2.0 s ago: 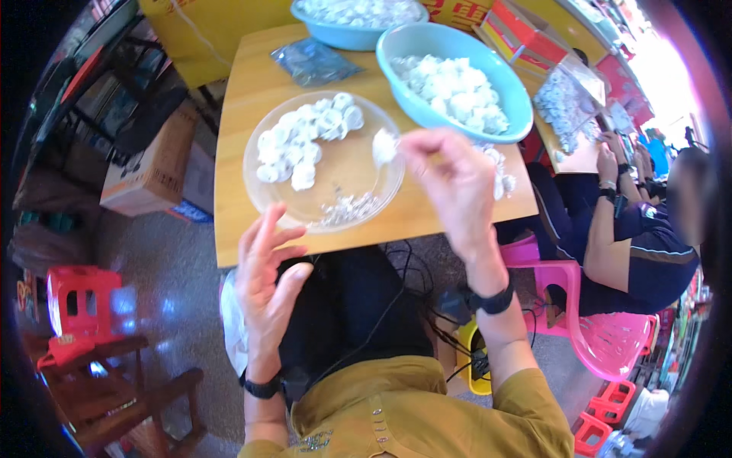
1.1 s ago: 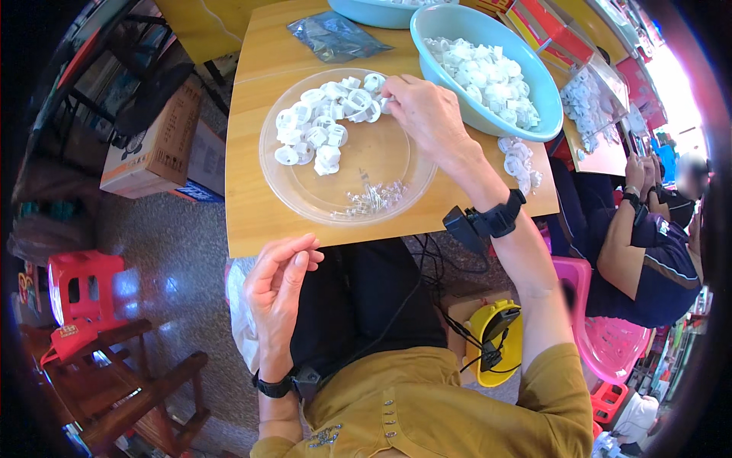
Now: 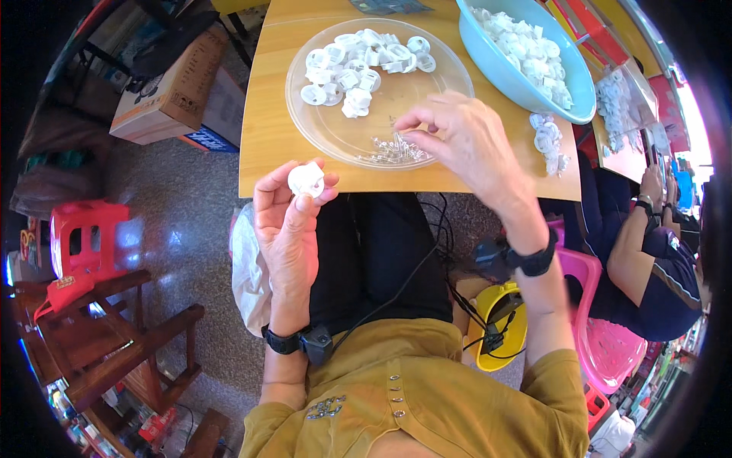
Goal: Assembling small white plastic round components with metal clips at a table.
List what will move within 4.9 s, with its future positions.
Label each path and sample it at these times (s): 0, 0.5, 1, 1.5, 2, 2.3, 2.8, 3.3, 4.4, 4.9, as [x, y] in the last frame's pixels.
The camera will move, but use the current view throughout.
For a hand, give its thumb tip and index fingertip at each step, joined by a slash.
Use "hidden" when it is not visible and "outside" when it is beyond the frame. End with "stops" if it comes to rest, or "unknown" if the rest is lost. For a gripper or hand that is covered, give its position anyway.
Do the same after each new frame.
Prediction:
white round plastic component: [305, 180] [316, 182] [313, 187] [317, 191] [319, 199] [347, 206] [361, 239] [354, 244] [340, 228] [345, 229]
small metal clip: hidden hidden hidden hidden [384, 122] [363, 171] [359, 220] [361, 226] [352, 236] [357, 240]
left hand: [308, 195]/[293, 165] [311, 195]/[303, 167] [308, 198]/[302, 170] [311, 204]/[306, 175] [310, 208]/[307, 176] [333, 212]/[340, 183] [350, 233]/[359, 225] [348, 239]/[355, 221] [335, 234]/[334, 198] [340, 236]/[342, 197]
right hand: [409, 142]/[410, 133] [417, 152]/[419, 129] [402, 137]/[406, 128] [387, 128]/[387, 119] [389, 118]/[386, 116] [384, 173]/[373, 164] [379, 225]/[370, 209] [380, 233]/[375, 227] [364, 244]/[364, 232] [369, 247]/[370, 236]

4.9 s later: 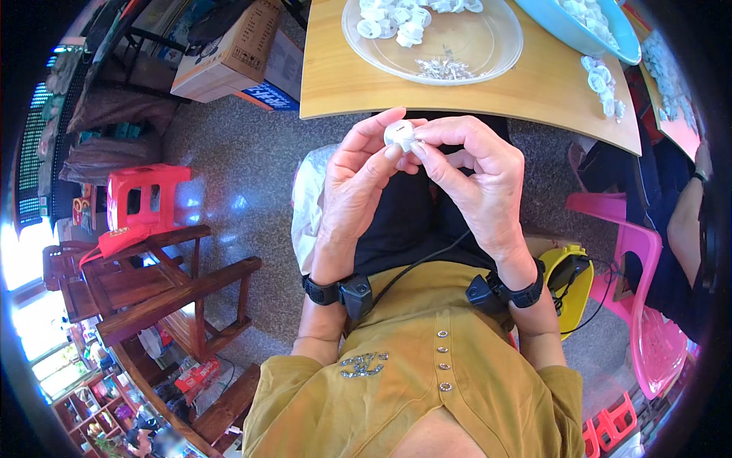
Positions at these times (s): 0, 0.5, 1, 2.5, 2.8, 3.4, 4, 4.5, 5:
white round plastic component: [399, 135] [402, 136] [404, 140] [479, 22] hidden hidden hidden hidden hidden
white round plastic component: hidden hidden hidden hidden hidden outside [458, 11] [412, 39] [383, 87]
small metal clip: [411, 141] [413, 141] [420, 139] [493, 29] hidden hidden hidden hidden hidden
left hand: [395, 145]/[397, 111] [396, 144]/[398, 110] [401, 153]/[396, 110] [438, 97]/[413, 26] [344, 64]/[344, 47] [377, 57]/[388, 54] [400, 80]/[409, 76] [417, 71]/[402, 38] [382, 99]/[374, 78]
right hand: [422, 150]/[424, 136] [423, 152]/[424, 136] [435, 148]/[433, 136] [508, 39]/[511, 31] outside [503, 3]/outside [456, 22]/[470, 12] [431, 21]/[422, 52] [443, 62]/[447, 61]

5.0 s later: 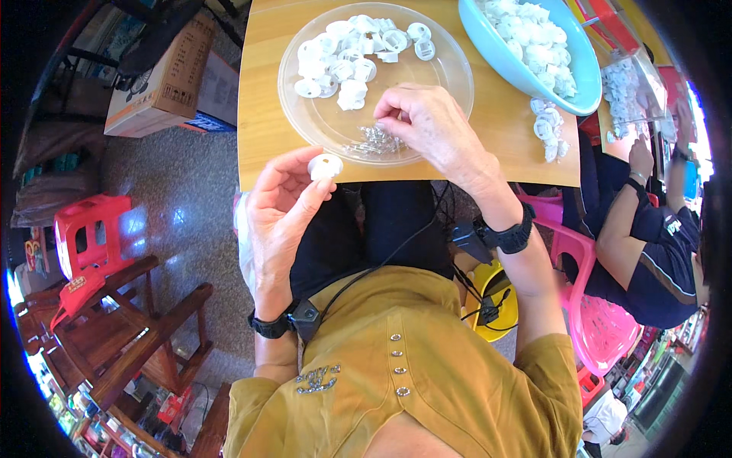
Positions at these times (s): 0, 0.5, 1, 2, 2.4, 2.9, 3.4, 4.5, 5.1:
white round plastic component: [325, 168] [327, 165] [327, 162] [354, 153] [350, 153] [336, 128] [340, 139] [354, 153] [383, 140]
small metal clip: hidden hidden [378, 127] [365, 130] [355, 142] [357, 140] [359, 138] [370, 148] [391, 135]
left hand: [323, 179]/[314, 151] [326, 178]/[320, 148] [320, 168]/[322, 142] [345, 152]/[351, 138] [335, 149]/[340, 143] [328, 146]/[317, 105] [338, 153]/[324, 119] [362, 172]/[342, 141] [384, 166]/[370, 139]
right hand: [385, 122]/[389, 118] [382, 127]/[389, 122] [383, 125]/[387, 122] [388, 127]/[372, 118] [373, 146]/[365, 136] [375, 149]/[372, 136] [371, 147]/[367, 135] [384, 153]/[382, 143] [399, 143]/[394, 138]

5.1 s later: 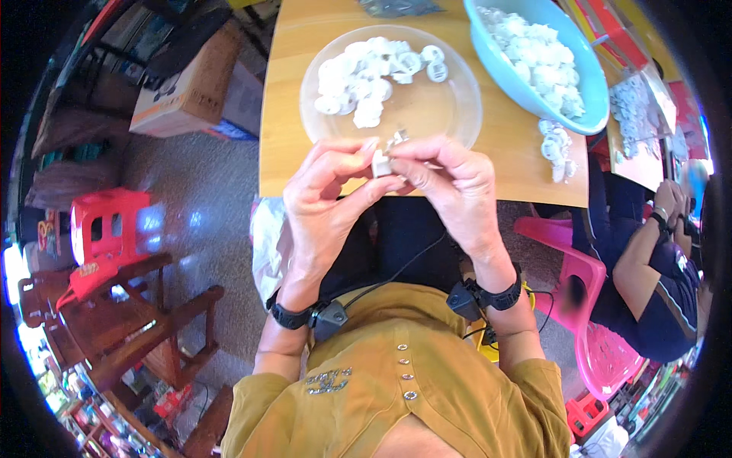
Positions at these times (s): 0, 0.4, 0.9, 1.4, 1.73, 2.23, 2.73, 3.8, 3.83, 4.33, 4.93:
white round plastic component: [382, 164] [399, 135] hidden hidden hidden hidden hidden hidden hidden hidden hidden
white round plastic component: [437, 71] [437, 71] [437, 71] [427, 78] [395, 131] [326, 176] [299, 169] [314, 173] [316, 173] [360, 173] [344, 171]
left hand: [385, 188]/[372, 163] [386, 180]/[360, 127] [289, 149]/[298, 137] [345, 174]/[354, 162] [376, 170]/[365, 129] [331, 189]/[324, 155] [299, 180]/[293, 152] [320, 187]/[311, 153] [323, 187]/[313, 152] [370, 184]/[361, 156] [347, 178]/[344, 150]
right hand: [398, 167]/[393, 162] [431, 140]/[428, 130] [559, 72]/[562, 65] [427, 87]/[441, 85] [419, 132]/[410, 141] [391, 172]/[391, 169] [373, 163]/[373, 152] [374, 159]/[372, 154] [373, 159]/[372, 154] [385, 158]/[377, 149] [382, 160]/[377, 150]

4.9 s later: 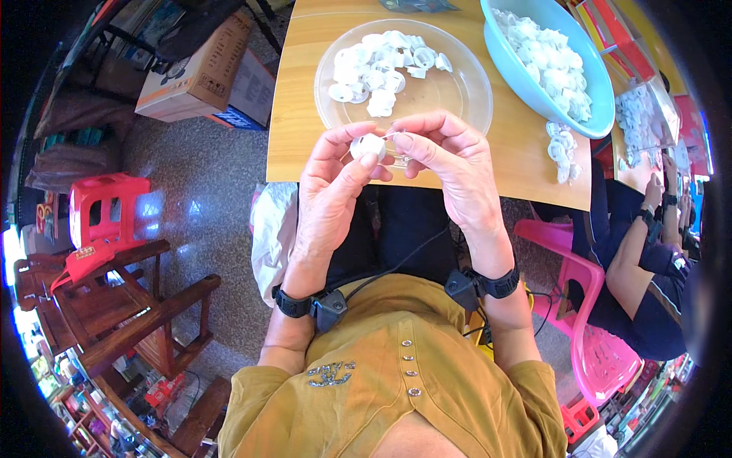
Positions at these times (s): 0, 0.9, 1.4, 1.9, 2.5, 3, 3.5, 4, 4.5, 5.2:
white round plastic component: [368, 148] [362, 166] [358, 150] [356, 149] [357, 153] [356, 153] [364, 158] [368, 162] [376, 163] [395, 162]
small metal clip: [389, 136] [376, 151] [373, 148] [369, 152] [370, 154] [373, 158] [382, 159] [387, 159] [388, 163] [408, 164]
left hand: [370, 156]/[368, 129] [361, 160]/[364, 150] [366, 160]/[353, 128] [364, 164]/[355, 132] [365, 167]/[357, 134] [367, 170]/[356, 132] [371, 175]/[358, 138] [370, 181]/[360, 141] [378, 183]/[368, 145] [396, 187]/[382, 140]
right hand: [408, 139]/[402, 131] [389, 153]/[388, 152] [387, 152]/[384, 144] [379, 159]/[381, 150] [381, 162]/[383, 152] [387, 165]/[387, 154] [398, 156]/[394, 150] [401, 156]/[397, 149] [398, 165]/[399, 158] [413, 166]/[409, 156]

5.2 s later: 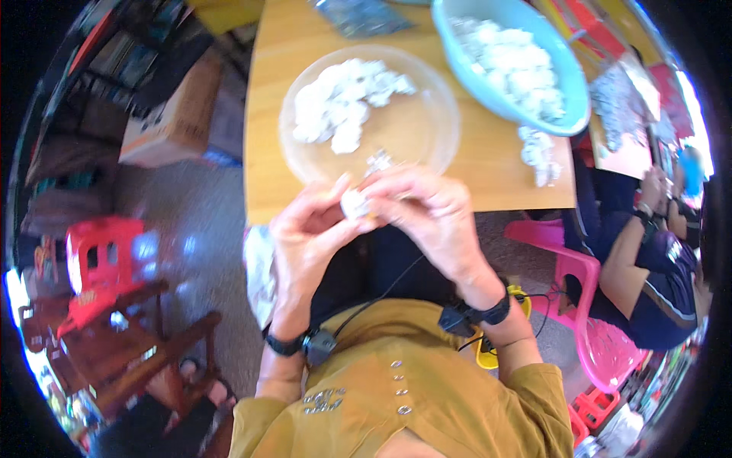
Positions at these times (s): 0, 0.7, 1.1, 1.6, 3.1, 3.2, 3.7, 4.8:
white round plastic component: [372, 104] [372, 104] [372, 104] [373, 106] [323, 198] [325, 196] [354, 194] [338, 172]
left hand: [361, 227]/[341, 184] [325, 197]/[312, 149] [310, 198]/[305, 168] [322, 201]/[327, 178] [335, 216]/[324, 174] [336, 215]/[326, 173] [353, 196]/[354, 178] [343, 190]/[333, 150]
right hand: [373, 207]/[367, 198] [560, 85]/[564, 83] [424, 105]/[424, 99] [388, 105]/[391, 109] [370, 166]/[372, 162] [370, 165]/[371, 160] [369, 171]/[370, 163] [369, 177]/[367, 166]

